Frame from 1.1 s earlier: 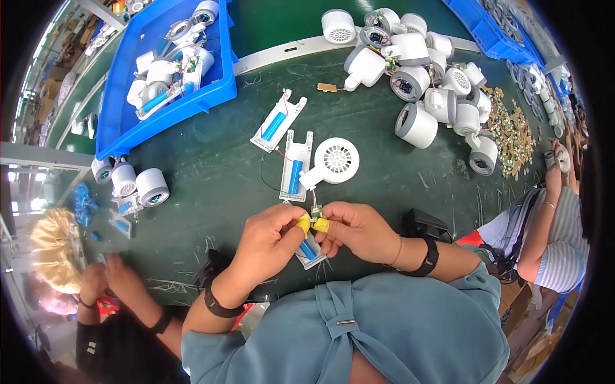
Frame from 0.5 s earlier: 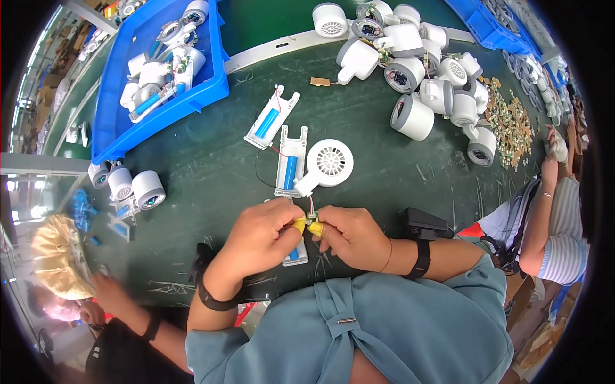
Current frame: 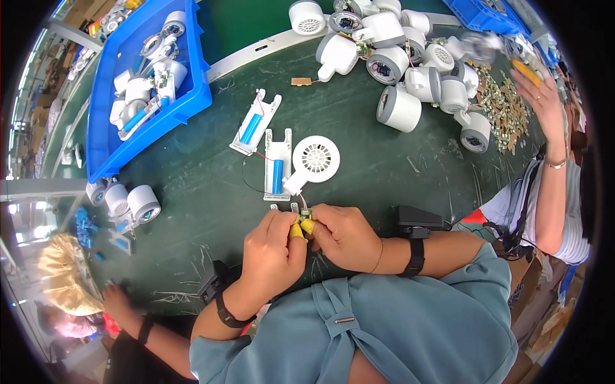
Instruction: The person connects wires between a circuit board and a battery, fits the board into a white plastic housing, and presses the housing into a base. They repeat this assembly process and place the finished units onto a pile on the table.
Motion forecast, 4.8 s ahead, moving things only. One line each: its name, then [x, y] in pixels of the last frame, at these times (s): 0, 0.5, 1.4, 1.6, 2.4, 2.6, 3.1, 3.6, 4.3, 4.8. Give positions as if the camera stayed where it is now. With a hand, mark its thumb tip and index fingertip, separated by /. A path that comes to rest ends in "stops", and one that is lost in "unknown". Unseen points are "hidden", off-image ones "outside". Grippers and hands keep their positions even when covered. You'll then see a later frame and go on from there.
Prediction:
white fan housing with wired circuit board: [315, 159] [315, 159] [311, 163] [312, 165] [312, 169] [313, 168] [309, 170] [313, 171] [313, 171] [302, 203]
white base with blue battery: [291, 230] [288, 244] [297, 254] [297, 254] [297, 254] [297, 254] [297, 254] [297, 254] [297, 254] [275, 270]
left hand: [294, 234]/[295, 219] [293, 236]/[290, 216] [286, 229]/[289, 216] [287, 230]/[292, 219] [288, 231]/[294, 218] [289, 233]/[293, 218] [289, 233]/[293, 217] [289, 234]/[293, 218] [290, 234]/[295, 217] [260, 270]/[265, 250]
right hand: [315, 222]/[310, 224] [338, 220]/[337, 200] [318, 190]/[325, 131] [314, 192]/[325, 136] [313, 196]/[321, 141] [314, 196]/[322, 141] unknown

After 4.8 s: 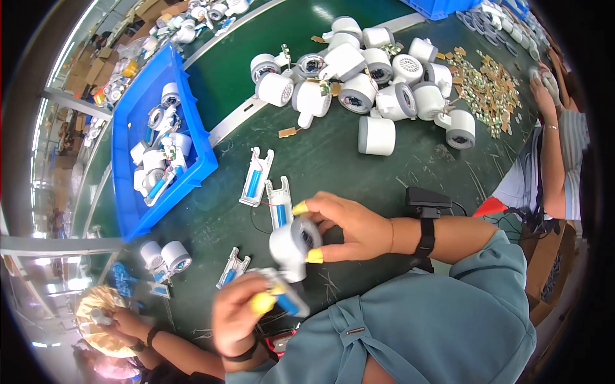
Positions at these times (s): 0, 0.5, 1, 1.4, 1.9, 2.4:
white fan housing with wired circuit board: [294, 243] [91, 232] hidden hidden hidden hidden
white base with blue battery: [285, 300] [100, 253] hidden hidden hidden hidden
white base with blue battery: [280, 204] [280, 204] [280, 204] [280, 236] [284, 240] [305, 258]
white fan housing with wired circuit board: [275, 89] [275, 89] [276, 117] [300, 192] [304, 192] [305, 193]
white fan housing with wired circuit board: [264, 67] [264, 67] [239, 94] [249, 140] stops
left hand: [272, 301]/[275, 284] [80, 233]/[78, 238] [113, 197]/[106, 189] [259, 206]/[261, 185] [265, 232]/[268, 218] [289, 256]/[290, 245]
right hand: [318, 250]/[300, 207] [290, 72]/[269, 57] [267, 96]/[267, 95] [311, 166]/[301, 161] [377, 197]/[365, 182] [311, 248]/[305, 257]

